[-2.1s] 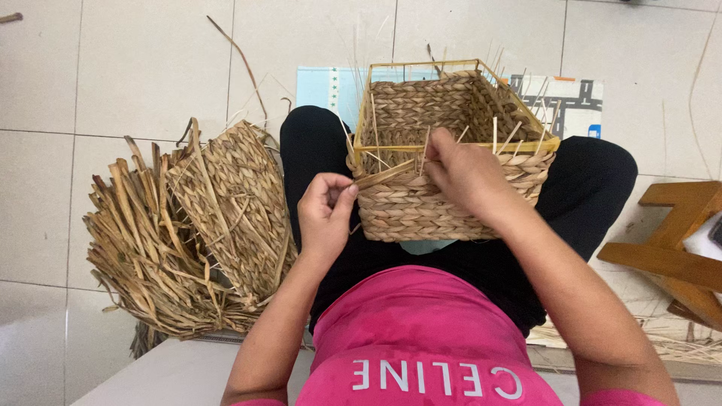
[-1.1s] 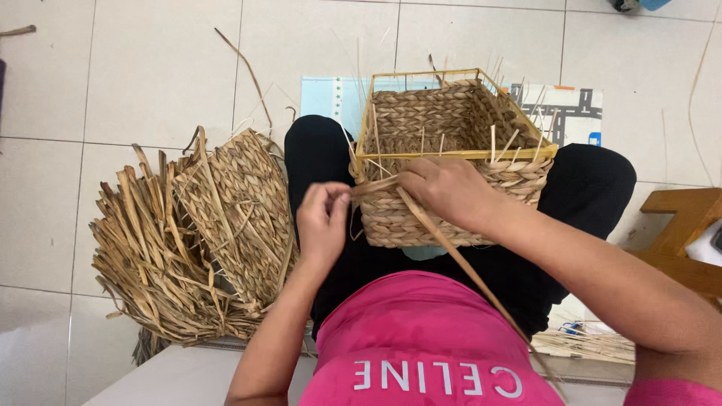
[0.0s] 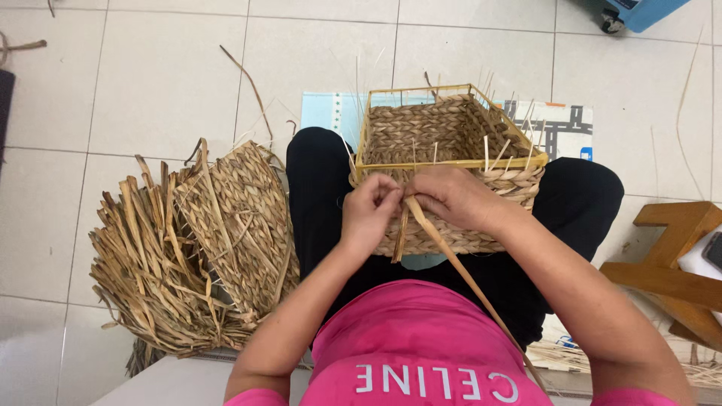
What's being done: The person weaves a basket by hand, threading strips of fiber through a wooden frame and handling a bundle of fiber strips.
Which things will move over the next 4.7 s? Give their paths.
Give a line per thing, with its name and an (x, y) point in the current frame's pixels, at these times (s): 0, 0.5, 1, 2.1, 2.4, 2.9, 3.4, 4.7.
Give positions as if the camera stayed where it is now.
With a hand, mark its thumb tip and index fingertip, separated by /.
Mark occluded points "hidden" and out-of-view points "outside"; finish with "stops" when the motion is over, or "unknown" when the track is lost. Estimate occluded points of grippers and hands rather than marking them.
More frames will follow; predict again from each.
long stiff tan fiber strip: (468, 282) (481, 281) (328, 184) (277, 289) (276, 288) hidden hidden (204, 112)
bunch of tan weaving strands: (400, 231) (403, 230) (406, 229) (372, 188) (377, 198) (376, 200) (374, 202) (366, 202)
left hand: (399, 190)/(398, 188) (413, 236)/(420, 219) (372, 195)/(370, 180) (376, 190)/(372, 186) (374, 186)/(374, 181) (382, 190)/(381, 185) (361, 194)/(354, 184) (362, 179)/(361, 167)
right hand: (413, 202)/(411, 197) (394, 181)/(402, 186) (407, 201)/(396, 187) (393, 180)/(403, 181) (389, 181)/(397, 180) (382, 172)/(386, 173) (388, 171)/(382, 167) (375, 176)/(375, 171)

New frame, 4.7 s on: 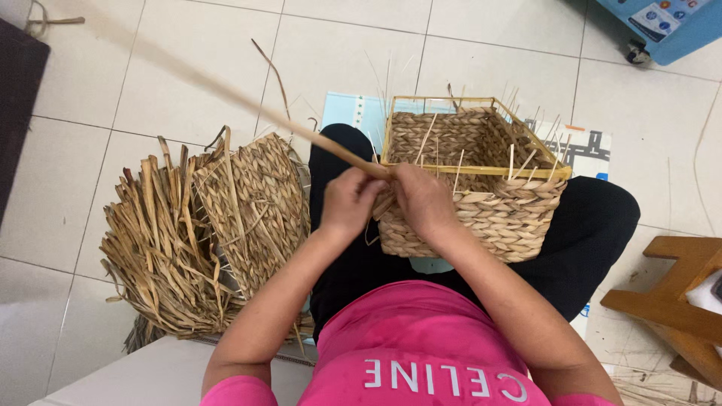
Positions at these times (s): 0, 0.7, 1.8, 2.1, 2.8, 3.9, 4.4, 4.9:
woven rectangular basket with yellow frame: (469, 180) (472, 185) (497, 186) (495, 186) stops
long stiff tan fiber strip: (237, 99) (469, 288) (532, 295) (515, 295) (569, 171) (429, 170) (366, 159) (293, 155)
bunch of tan weaving strands: (381, 206) (383, 202) (338, 148) (348, 179) (387, 181) (364, 183) (364, 183) (354, 184)
left hand: (381, 182)/(381, 171) (371, 189)/(378, 168) (267, 110)/(271, 107) (278, 242)/(279, 197) (381, 161)/(376, 163) (357, 155)/(360, 153) (334, 156)/(341, 156) (303, 160)/(307, 168)
right hand: (394, 181)/(395, 176) (399, 183)/(395, 178) (437, 167)/(439, 162) (424, 172)/(425, 168) (427, 170)/(426, 171) (426, 177)/(437, 168) (436, 168)/(443, 161) (408, 202)/(398, 183)

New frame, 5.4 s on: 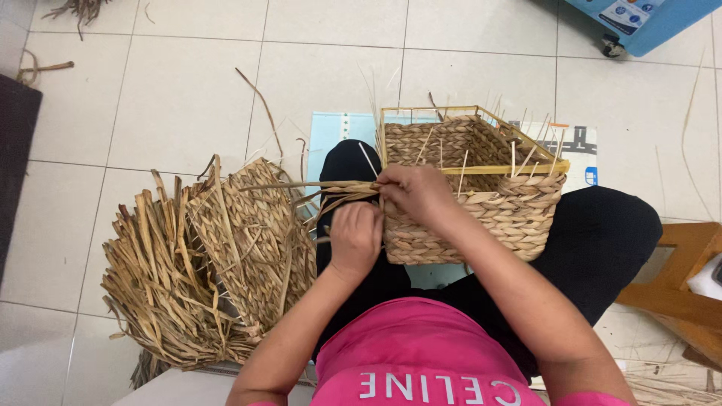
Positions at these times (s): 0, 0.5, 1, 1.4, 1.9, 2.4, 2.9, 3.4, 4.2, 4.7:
woven rectangular basket with yellow frame: (470, 187) (468, 186) (471, 188) (469, 188) (471, 189) (464, 190) (424, 201) (401, 198) (393, 192) (384, 198)
long stiff tan fiber strip: (307, 184) (295, 186) (280, 200) (269, 211) (336, 225) (348, 201) (351, 234) (363, 221) (368, 235) (340, 251)
bunch of tan weaving strands: (338, 195) (306, 202) (330, 216) (334, 205) (340, 191) (346, 175) (357, 208) (376, 199) (389, 185) (394, 192)
left hand: (378, 212)/(375, 210) (367, 191)/(363, 184) (371, 201)/(363, 197) (373, 197)/(368, 200) (377, 189)/(380, 192) (340, 184)/(337, 185) (292, 127)/(275, 120) (301, 134)/(289, 138) (421, 242)/(418, 231) (475, 212)/(480, 216)
right hand: (383, 190)/(381, 186) (382, 193)/(375, 191) (383, 194)/(379, 196) (386, 191)/(385, 189) (369, 190)/(377, 186) (396, 185)/(401, 184) (471, 250)/(473, 237) (517, 220)/(517, 213) (502, 205)/(504, 201) (493, 206)/(500, 202)

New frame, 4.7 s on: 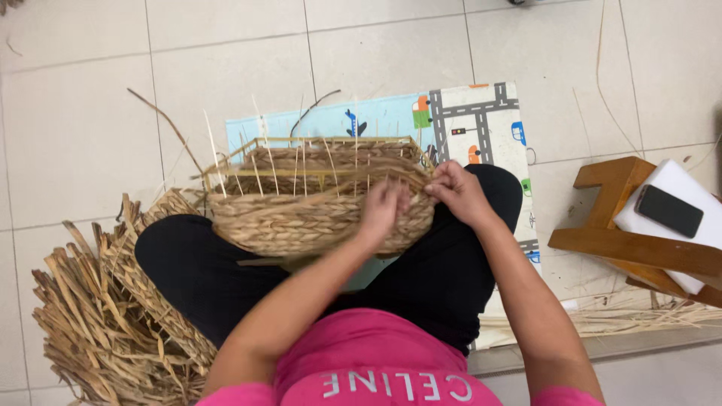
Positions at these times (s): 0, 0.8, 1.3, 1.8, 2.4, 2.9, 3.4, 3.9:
long stiff tan fiber strip: (288, 261) (302, 259) (285, 209) (313, 85) (287, 203) (303, 221) (282, 216) (307, 229)
bunch of tan weaving strands: (333, 189) (326, 198) (313, 203) (311, 201) (381, 215) hidden hidden hidden
left hand: (411, 193)/(417, 196) (397, 217)/(400, 204) (376, 186)/(378, 181) (395, 207)/(397, 191) (377, 190)/(376, 188) (376, 218)/(393, 195) (377, 189)/(374, 190) (393, 186)/(396, 193)
right hand: (427, 184)/(432, 179) (419, 176)/(423, 182) (416, 178)/(424, 183) (411, 185)/(417, 183) (408, 191)/(404, 187) (408, 181)/(407, 179) (386, 190)/(393, 182) (407, 192)/(408, 187)

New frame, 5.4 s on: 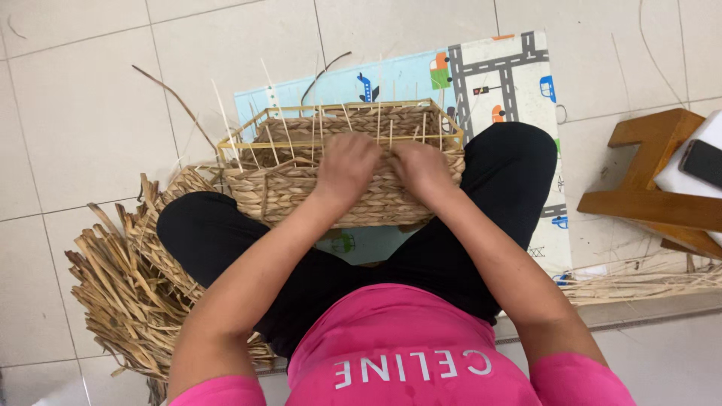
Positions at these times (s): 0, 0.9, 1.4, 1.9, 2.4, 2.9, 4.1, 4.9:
long stiff tan fiber strip: hidden (360, 86) (287, 161) (313, 162) (315, 163) (293, 162) (357, 242) (348, 241)
bunch of tan weaving strands: hidden hidden (371, 180) hidden hidden hidden (302, 158) (240, 244)
left hand: (381, 154)/(377, 146) (389, 170)/(386, 170) (357, 166)/(360, 160) (366, 193)/(367, 183) (371, 192)/(374, 182) (364, 162)/(364, 161) (382, 170)/(383, 167) (362, 172)/(362, 168)
right hand: (389, 160)/(397, 161) (401, 159)/(401, 156) (393, 154)/(390, 151) (392, 153)/(391, 153) (394, 153)/(392, 153) (393, 153)/(394, 154) (394, 175)/(392, 170) (380, 161)/(380, 159)

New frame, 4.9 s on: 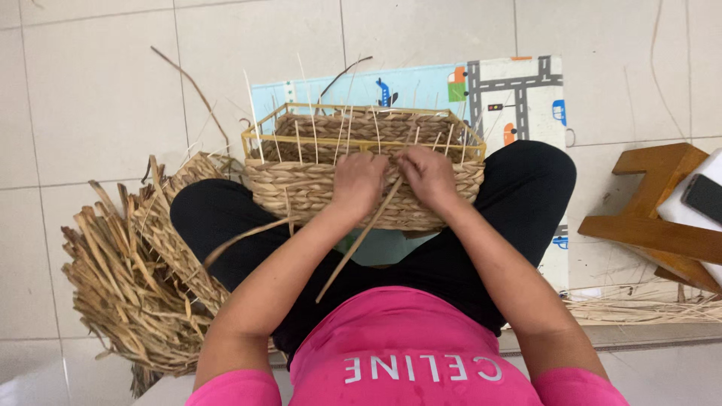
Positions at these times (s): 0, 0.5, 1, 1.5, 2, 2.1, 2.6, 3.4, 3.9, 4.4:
woven rectangular basket with yellow frame: (363, 169) (365, 173) (368, 168) (377, 167) (388, 162) (381, 161) (395, 161) (397, 161) (397, 161) (391, 166)
long stiff tan fiber strip: (361, 237) hidden hidden hidden (396, 169) (396, 169) (416, 178) hidden hidden hidden
bunch of tan weaving strands: (265, 228) (264, 216) (267, 212) (262, 211) (297, 194) (292, 195) (304, 214) (304, 214) (304, 214) (295, 219)
long pale tapered fiber strip: hidden hidden hidden hidden hidden hidden hidden (206, 194) (270, 186) (230, 197)
left hand: (380, 170)/(381, 166) (372, 158)/(369, 153) (385, 155)/(383, 160) (371, 163)/(374, 148) (279, 168)/(276, 162) (281, 173)/(271, 160) (169, 220)/(177, 224) (321, 173)/(317, 170) (394, 161)/(399, 145) (399, 165)/(392, 165)
right hand: (399, 161)/(399, 159) (404, 158)/(412, 159) (395, 165)/(401, 167) (402, 165)/(398, 159) (415, 134)/(414, 118) (415, 132)/(415, 120) (442, 143)/(444, 125) (385, 182)/(381, 156) (415, 162)/(410, 150) (414, 161)/(414, 157)

